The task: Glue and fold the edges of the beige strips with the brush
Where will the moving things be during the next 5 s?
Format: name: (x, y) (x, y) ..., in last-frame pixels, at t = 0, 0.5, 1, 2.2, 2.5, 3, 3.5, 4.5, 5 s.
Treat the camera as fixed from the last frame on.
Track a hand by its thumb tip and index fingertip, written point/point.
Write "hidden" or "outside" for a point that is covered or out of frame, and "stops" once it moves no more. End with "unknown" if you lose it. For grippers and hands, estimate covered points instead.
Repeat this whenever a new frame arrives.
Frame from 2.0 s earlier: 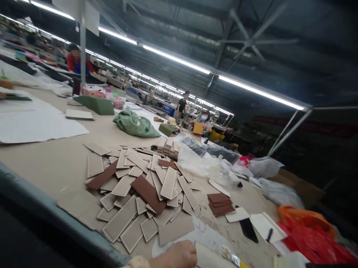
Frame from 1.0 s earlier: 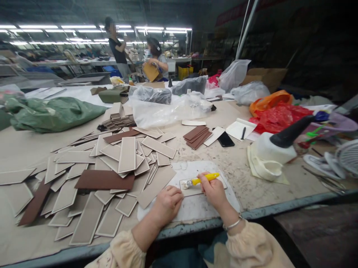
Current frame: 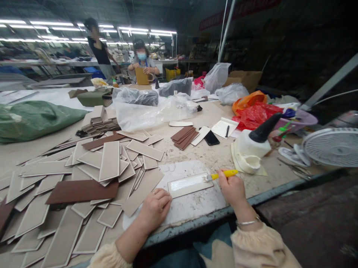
yellow-handled glue brush: (222, 175) (195, 183) (204, 181) (224, 177) (230, 176) (223, 176) (216, 187) (217, 174) (216, 175)
white rectangular panel: (190, 185) (183, 187) (187, 186) (192, 187) (194, 187) (194, 187) (192, 187) (190, 187) (189, 188)
beige rectangular strip: (143, 191) (143, 191) (143, 191) (143, 191) (149, 182) (148, 187) (188, 198) (191, 184) (190, 184)
left hand: (170, 200)/(173, 202) (170, 200)/(174, 201) (171, 200)/(173, 203) (165, 200)/(168, 196) (144, 196)/(145, 186) (138, 190)/(143, 188) (177, 193)/(181, 194) (167, 197)/(173, 195) (168, 197)/(172, 197)
right hand: (220, 171)/(218, 175) (194, 178)/(193, 188) (202, 177)/(202, 187) unknown

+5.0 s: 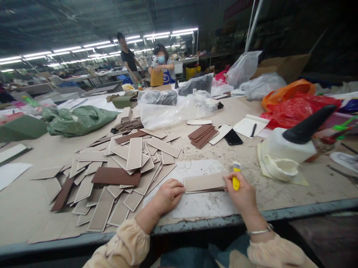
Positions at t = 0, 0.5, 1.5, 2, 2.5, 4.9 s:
yellow-handled glue brush: (236, 176) (235, 176) (232, 176) (235, 175) (198, 186) hidden
white rectangular panel: (205, 186) (205, 186) (204, 185) (204, 184) (207, 184) (177, 177)
beige rectangular strip: (205, 182) (206, 182) (205, 182) (205, 182) (209, 183) (176, 179)
left hand: (183, 192)/(187, 192) (182, 192)/(187, 192) (183, 193)/(188, 192) (183, 192)/(188, 193) (184, 192)/(188, 194) (158, 182)/(158, 189)
right hand: (225, 177)/(228, 179) (225, 177)/(227, 179) (226, 178)/(225, 180) (226, 179)/(228, 181) (190, 199)/(194, 190) unknown

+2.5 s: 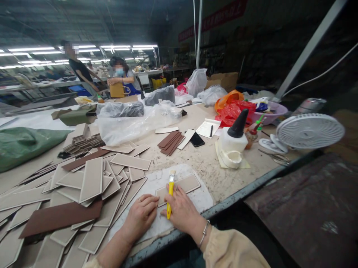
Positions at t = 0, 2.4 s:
white rectangular panel: (179, 190) (145, 194)
beige rectangular strip: (179, 189) (145, 194)
left hand: (156, 206)/(160, 207) (122, 206)/(124, 213)

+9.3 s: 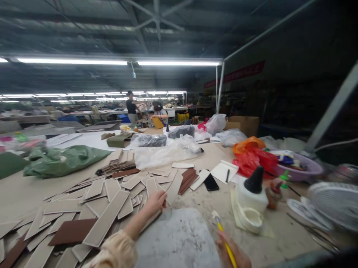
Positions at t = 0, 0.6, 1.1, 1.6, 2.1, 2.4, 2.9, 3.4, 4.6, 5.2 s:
yellow-handled glue brush: (225, 240) (277, 224) (272, 222) (303, 242) (191, 257) (179, 258) (194, 256) (222, 257) (201, 265) (224, 267)
white rectangular panel: (174, 188) (180, 256) (181, 257) stops
left hand: (166, 195)/(166, 203) (160, 240)/(157, 248) outside/(161, 265) outside outside outside outside outside stops
right hand: (218, 242)/(215, 233) (274, 217)/(270, 224) (265, 214)/(265, 224) (296, 235)/(290, 239) (190, 253)/(190, 256) (178, 252)/(176, 257) (191, 252)/(191, 256) (217, 253)/(219, 255) (198, 260)/(198, 263) (218, 260)/(219, 263)

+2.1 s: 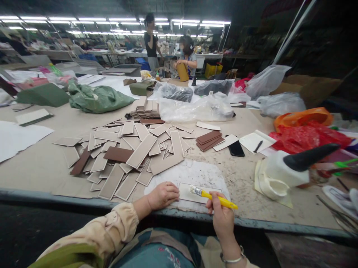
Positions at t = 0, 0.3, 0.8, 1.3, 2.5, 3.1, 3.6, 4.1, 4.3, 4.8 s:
yellow-handled glue brush: (213, 197) (202, 195) (213, 197) (239, 205) (219, 203) (241, 212) (221, 206) (241, 213) (247, 215) (238, 212)
right hand: (213, 195)/(210, 196) (202, 191)/(198, 193) (213, 194)/(210, 195) (237, 202)/(234, 202) (218, 200)/(215, 201) (238, 206)/(235, 207) (219, 203)/(216, 203) (240, 209)/(236, 208) (243, 211)/(241, 210) (238, 210)/(236, 208)

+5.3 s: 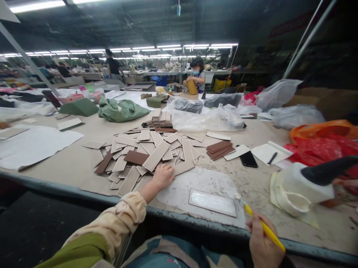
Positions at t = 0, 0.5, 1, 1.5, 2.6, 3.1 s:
yellow-handled glue brush: (260, 222) (256, 219) (246, 213) (256, 225) (255, 220) (243, 210)
beige rectangular strip: (180, 168) (179, 167) (204, 197) (210, 210) (221, 205) (213, 202)
left hand: (174, 177)/(174, 171) (173, 174)/(172, 169) (187, 203)/(189, 201) (190, 214)/(192, 213) (184, 199)/(190, 199) (188, 203)/(193, 204)
right hand: (255, 218)/(254, 214) (251, 219)/(251, 213) (233, 212)/(237, 211) (247, 223)/(249, 227) (242, 213)/(251, 219) (232, 206)/(239, 209)

